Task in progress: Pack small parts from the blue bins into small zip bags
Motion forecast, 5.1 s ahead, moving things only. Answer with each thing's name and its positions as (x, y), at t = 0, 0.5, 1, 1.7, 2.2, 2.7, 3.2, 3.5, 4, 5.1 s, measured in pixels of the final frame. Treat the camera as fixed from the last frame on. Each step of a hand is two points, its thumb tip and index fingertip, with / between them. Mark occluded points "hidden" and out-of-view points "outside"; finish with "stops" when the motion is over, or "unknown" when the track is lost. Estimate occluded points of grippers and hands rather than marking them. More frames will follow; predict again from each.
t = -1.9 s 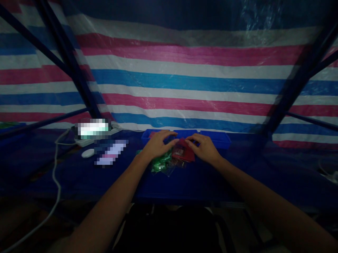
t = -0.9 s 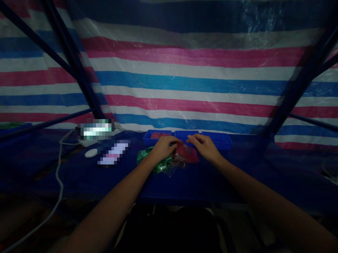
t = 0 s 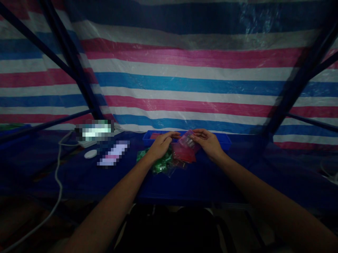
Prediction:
pink zip bag with small parts: (189, 141) (186, 141) (188, 138) (186, 138) (184, 135) (184, 139) (185, 139) (184, 140) (186, 138) (187, 136)
left hand: (173, 138)/(181, 134) (183, 142)/(184, 139) (181, 139)/(178, 126) (180, 137)/(180, 132) (185, 142)/(186, 141) (183, 139)/(184, 142) (184, 141)/(185, 139) (183, 139)/(185, 137) (188, 146)/(188, 140) (185, 144)/(184, 138)
right hand: (192, 137)/(193, 132) (190, 140)/(191, 134) (192, 136)/(194, 130) (190, 138)/(193, 136) (188, 139)/(188, 138) (191, 136)/(193, 130) (188, 139)/(189, 137) (189, 139)/(189, 137) (188, 139)/(188, 138) (193, 135)/(193, 133)

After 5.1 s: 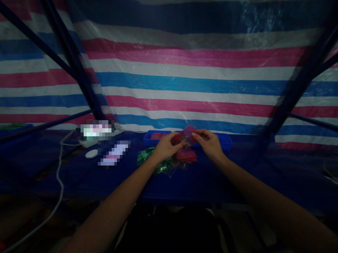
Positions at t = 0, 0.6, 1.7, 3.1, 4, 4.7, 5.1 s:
pink zip bag with small parts: (187, 136) (163, 127) (164, 137) (157, 137) stops
pink zip bag with small parts: (186, 154) (186, 154) (180, 153) (184, 150) (189, 140) (191, 142) (184, 137)
left hand: (186, 144)/(185, 138) (160, 126)/(157, 122) (170, 141)/(169, 137) (176, 141)/(181, 142) (182, 140)/(182, 139) (182, 141)/(183, 141) (186, 143)/(186, 142)
right hand: (194, 135)/(194, 133) (197, 132)/(196, 133) (183, 157)/(180, 158) (187, 145)/(185, 135) (189, 139)/(190, 132) (192, 139)/(193, 131) (189, 136)/(188, 130)

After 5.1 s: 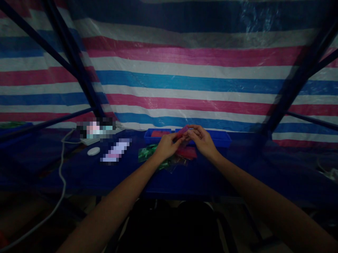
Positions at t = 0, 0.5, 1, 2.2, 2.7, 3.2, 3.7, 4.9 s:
pink zip bag with small parts: (184, 134) (186, 139) (182, 135) (163, 135) (163, 134) (160, 133) stops
pink zip bag with small parts: (186, 152) (186, 152) (186, 152) (186, 152) (180, 151) (183, 145) (188, 137) (185, 140)
left hand: (186, 140)/(186, 139) (183, 142)/(183, 143) (182, 135)/(179, 127) (168, 136)/(168, 134) (170, 136)/(167, 136) (183, 144)/(184, 136) (180, 140)/(183, 138) (183, 140)/(183, 138)
right hand: (188, 133)/(188, 127) (190, 135)/(194, 125) (185, 142)/(186, 134) (183, 147)/(182, 141) (183, 153)/(181, 153) (189, 141)/(186, 141) (193, 133)/(191, 133) (188, 138)/(187, 137)

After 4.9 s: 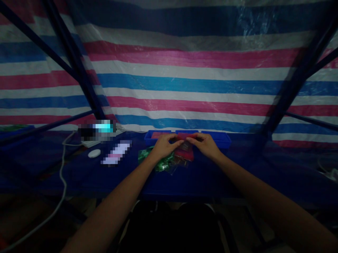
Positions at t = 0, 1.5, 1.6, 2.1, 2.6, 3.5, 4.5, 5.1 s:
pink zip bag with small parts: (185, 141) (190, 137) (185, 138) (186, 140) (184, 141) (181, 138) (170, 136) (165, 136)
left hand: (183, 141)/(183, 140) (187, 146)/(187, 139) (187, 146)/(186, 140) (182, 143)/(183, 145) (185, 146)/(185, 141) (179, 138)/(177, 126) unknown
right hand: (188, 139)/(187, 138) (188, 139)/(191, 137) (187, 139)/(187, 137) (190, 136)/(192, 130) (188, 140)/(189, 138) (188, 139)/(190, 133) (182, 160)/(180, 153) (186, 154)/(181, 153)

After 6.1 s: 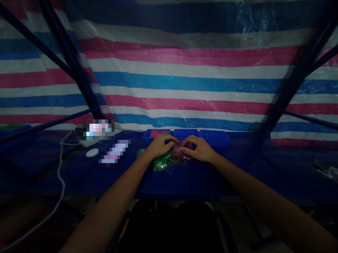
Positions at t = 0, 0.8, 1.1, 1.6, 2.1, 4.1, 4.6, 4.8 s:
pink zip bag with small parts: (181, 149) (183, 141) (183, 144) (183, 139) (185, 138) (164, 134) (156, 135) (156, 135)
green zip bag with small parts: hidden hidden hidden hidden hidden (172, 147) (181, 141) (182, 139)
left hand: (172, 143)/(180, 143) (180, 139)/(180, 138) (181, 142)/(181, 140) (179, 138)/(179, 135) (182, 140)/(181, 130) (168, 137)/(168, 137) (178, 141)/(179, 133) (179, 141)/(180, 134)
right hand: (182, 150)/(182, 148) (186, 140)/(184, 136) (186, 140)/(186, 139) (191, 133)/(192, 129) (189, 135)/(188, 133) (180, 152)/(173, 148) (186, 139)/(185, 137) (186, 137)/(188, 134)

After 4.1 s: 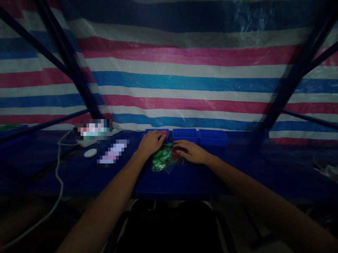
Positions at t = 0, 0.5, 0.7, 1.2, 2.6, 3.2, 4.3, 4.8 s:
pink zip bag with small parts: (162, 134) (154, 135) stops
green zip bag with small parts: (170, 147) (179, 140) (181, 139) (183, 138) (180, 139) hidden hidden hidden
green zip bag with small parts: hidden hidden hidden hidden hidden hidden (168, 155) (177, 139)
left hand: (167, 137)/(166, 137) (177, 141)/(178, 133) (178, 141)/(178, 134) (180, 144)/(183, 135) (177, 141)/(179, 141) (176, 141)/(177, 141) (172, 136)/(175, 139) (179, 141)/(178, 132)
right hand: (178, 152)/(172, 148) (185, 138)/(183, 137) (185, 137)/(186, 133) (186, 136)/(188, 130) (185, 139)/(183, 137) (182, 144)/(180, 137) (173, 155)/(168, 153) (182, 139)/(184, 137)

